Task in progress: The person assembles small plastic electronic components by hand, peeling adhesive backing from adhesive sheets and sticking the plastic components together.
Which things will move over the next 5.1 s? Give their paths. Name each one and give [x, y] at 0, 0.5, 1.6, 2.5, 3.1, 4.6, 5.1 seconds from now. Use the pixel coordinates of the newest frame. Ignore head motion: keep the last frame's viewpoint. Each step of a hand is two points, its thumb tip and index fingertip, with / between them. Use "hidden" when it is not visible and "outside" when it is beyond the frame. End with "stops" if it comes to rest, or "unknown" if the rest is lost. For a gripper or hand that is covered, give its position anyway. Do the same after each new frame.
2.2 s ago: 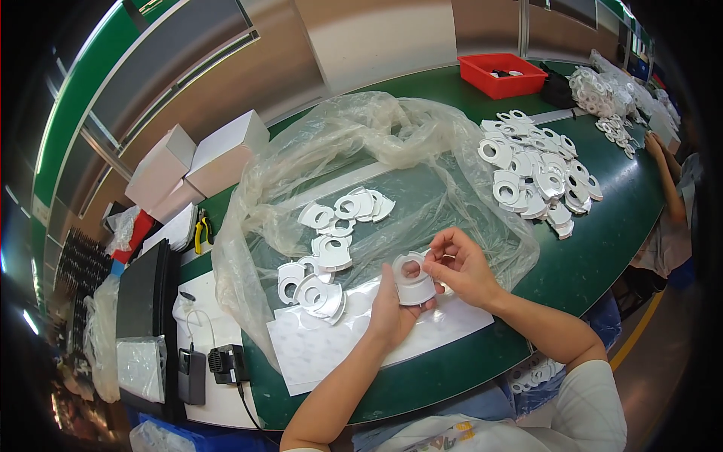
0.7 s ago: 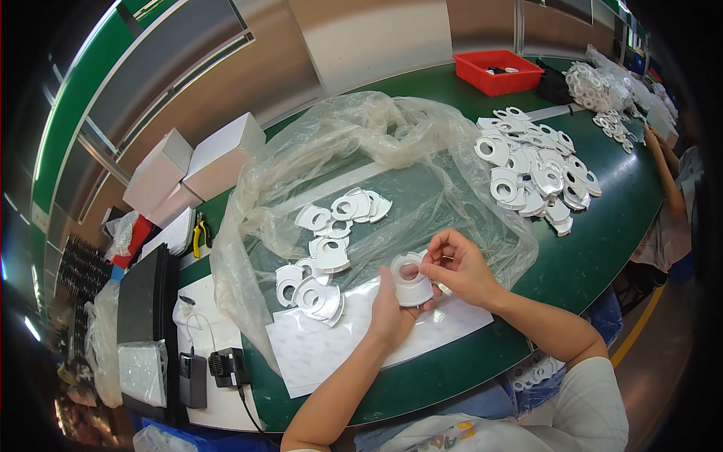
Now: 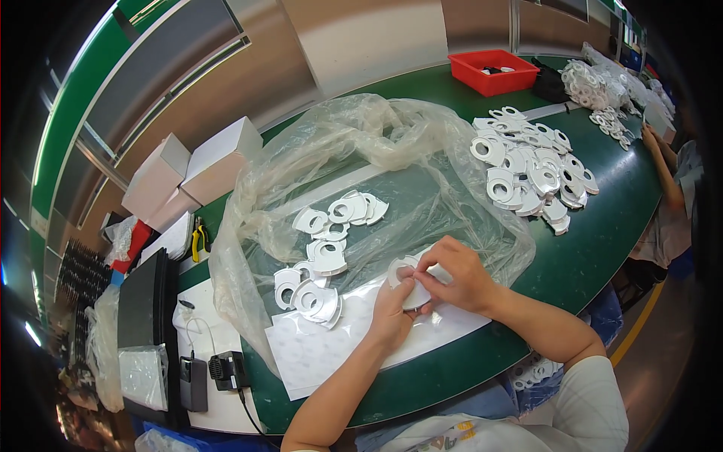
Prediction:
white plastic plate with round hole: [409, 284] [418, 287] [472, 200] [532, 194] stops
white plastic plate with round hole: [328, 257] [328, 257] [328, 257] [388, 276] [396, 277] [405, 284] [405, 283]
translucent adhesive ring: [403, 272] [416, 277] [469, 193] hidden hidden hidden hidden
translucent adhesive ring: hidden hidden hidden hidden [391, 412] [401, 275] [403, 273]
left hand: [408, 277]/[417, 270] [424, 284]/[427, 274] [379, 277]/[381, 257] [385, 285]/[385, 272] [361, 271]/[400, 264] [374, 270]/[414, 270] [380, 269]/[418, 270]
right hand: [422, 274]/[428, 264] [428, 266]/[422, 262] [501, 190]/[495, 194] [428, 337]/[421, 315] [406, 402]/[400, 394] [418, 273]/[426, 263] [419, 278]/[430, 265]

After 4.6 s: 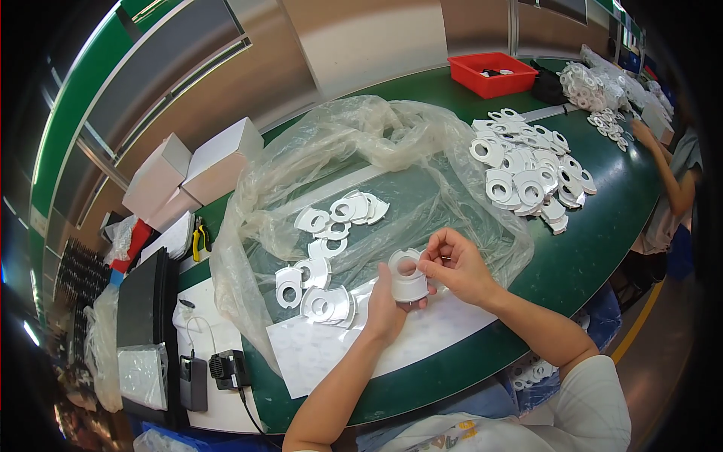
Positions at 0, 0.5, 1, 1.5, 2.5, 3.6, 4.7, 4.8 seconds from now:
white plastic plate with round hole: [408, 277] [409, 275] [411, 276] [412, 276] [416, 287] [591, 238] stops
white plastic plate with round hole: [323, 305] [323, 305] [323, 305] [323, 305] [323, 305] [304, 265] [398, 277] [398, 276]
translucent adhesive ring: [406, 266] [407, 263] [410, 263] [412, 265] [419, 278] hidden hidden hidden
left hand: [379, 262]/[418, 262] [386, 260]/[422, 262] [417, 269]/[421, 265] [414, 270]/[423, 263] [366, 263]/[429, 276] [310, 285]/[288, 258] [366, 262]/[402, 253] [366, 262]/[403, 254]
right hand: [422, 264]/[430, 254] [423, 268]/[434, 256] [429, 266]/[435, 255] [441, 249]/[436, 232] [429, 279]/[438, 264] [440, 349]/[432, 329] [441, 350]/[434, 342] [441, 361]/[436, 356]

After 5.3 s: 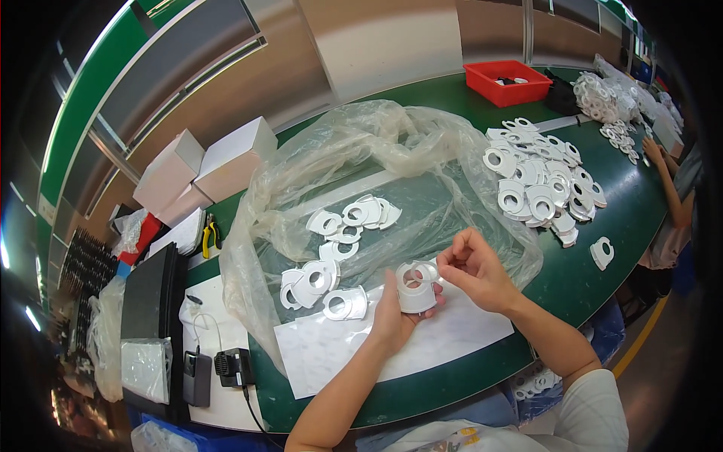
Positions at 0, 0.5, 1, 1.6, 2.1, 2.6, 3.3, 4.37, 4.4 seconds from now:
white plastic plate with round hole: [415, 288] [419, 285] [421, 284] [422, 283] [424, 283] [433, 283] [437, 294] hidden hidden
white plastic plate with round hole: [313, 281] [313, 281] [313, 281] [313, 281] [313, 281] [313, 281] [313, 281] [304, 263] [305, 258]
translucent adhesive ring: [424, 272] [418, 274] [419, 274] [420, 272] [419, 273] [430, 274] [437, 284] hidden hidden
left hand: [387, 270]/[426, 270] [391, 266]/[426, 275] [395, 266]/[431, 272] [395, 265]/[430, 271] [426, 276]/[432, 274] [437, 279]/[440, 270] [398, 268]/[442, 270] [315, 294]/[293, 273] [317, 289]/[293, 267]
right hand: [443, 272]/[458, 254] [435, 269]/[448, 256] [434, 270]/[446, 258] [434, 272]/[447, 258] [437, 276]/[443, 262] [443, 266]/[439, 262] [450, 281]/[454, 272] [435, 327]/[434, 311] [434, 334]/[434, 316]

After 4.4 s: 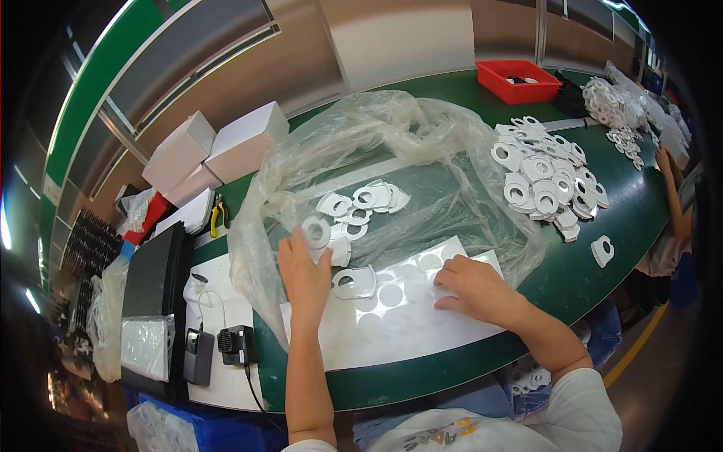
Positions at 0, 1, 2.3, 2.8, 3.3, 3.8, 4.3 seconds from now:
white plastic plate with round hole: [315, 235] [403, 258] [404, 256] [397, 258] [403, 254] [411, 260] [411, 258]
glossy white adhesive sheet: [418, 313] [428, 310] [429, 311] [426, 313] [434, 302] [425, 315] [425, 315]
left hand: [330, 258]/[308, 236] [374, 240]/[417, 238] [376, 240]/[418, 238] [368, 243]/[407, 237] [374, 238]/[413, 234] [384, 241]/[423, 242] [383, 238]/[421, 243]
right hand: [440, 302]/[441, 285] [448, 295]/[448, 267] [449, 291]/[447, 265] [445, 286]/[444, 258] [444, 311]/[456, 299] [420, 243]/[418, 245] [420, 242]/[418, 245]

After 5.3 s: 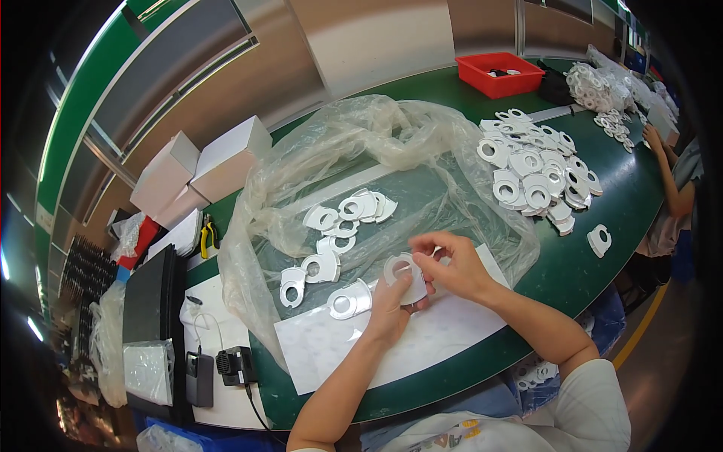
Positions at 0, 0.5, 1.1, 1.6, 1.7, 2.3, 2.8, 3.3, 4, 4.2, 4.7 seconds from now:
white plastic plate with round hole: [406, 280] [419, 286] [430, 277] [581, 193] [581, 199] [579, 232] stops
white plastic plate with round hole: [349, 301] [349, 301] [349, 301] [349, 301] [349, 301] [352, 302] [372, 284] [383, 274] [401, 277] stops
translucent adhesive ring: [400, 269] [422, 273] [460, 259] hidden hidden hidden hidden hidden hidden hidden hidden
left hand: [407, 271]/[414, 261] [381, 266]/[423, 256] [424, 248]/[464, 244] [449, 272]/[468, 259] [454, 275]/[466, 260] [340, 335]/[329, 304] [358, 290]/[355, 295] [340, 273]/[366, 273] [356, 263]/[400, 260] stops
right hand: [421, 255]/[419, 243] [420, 271]/[436, 258] [473, 247]/[476, 243] [606, 193]/[610, 186] [613, 199]/[619, 187] [409, 307]/[410, 299] [420, 344]/[413, 323] [420, 343]/[410, 323] [403, 261]/[407, 244] [395, 267]/[402, 251] [395, 269]/[404, 258]

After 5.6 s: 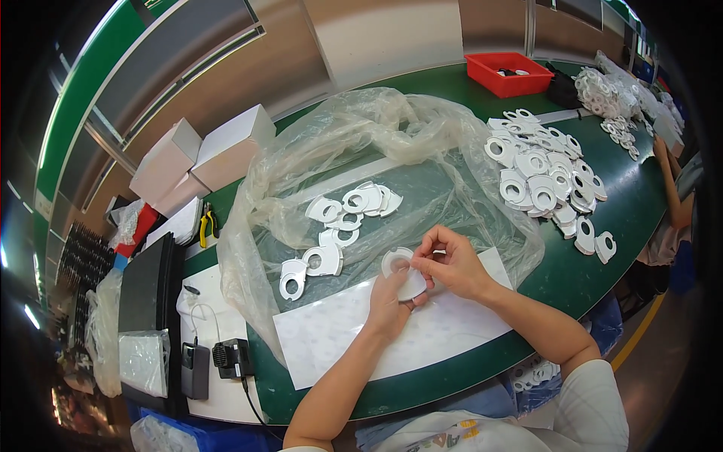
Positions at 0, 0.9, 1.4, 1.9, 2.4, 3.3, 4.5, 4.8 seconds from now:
white plastic plate with round hole: [404, 275] [429, 278] [435, 283] [432, 280] [559, 151] hidden hidden hidden
white plastic plate with round hole: [359, 201] [359, 201] [359, 201] [359, 201] [353, 206] [342, 214] [420, 275] [418, 273]
glossy white adhesive sheet: [427, 320] [427, 320] [427, 320] [427, 320] [427, 320] [427, 325] [449, 309] [448, 308]
translucent adhesive ring: [399, 264] [426, 268] [437, 270] [434, 270] [562, 149] hidden hidden hidden
left hand: [405, 269]/[416, 261] [432, 276]/[440, 259] [398, 254]/[426, 244] [390, 249]/[425, 245] [379, 215]/[369, 191] [369, 232]/[359, 196] [401, 258]/[438, 257] [398, 257]/[437, 255]
right hand: [415, 264]/[425, 254] [440, 255]/[431, 252] [433, 270]/[453, 258] [450, 264]/[452, 258] [566, 169]/[560, 169] [466, 351]/[462, 334] [464, 344]/[460, 326] [462, 349]/[459, 339]

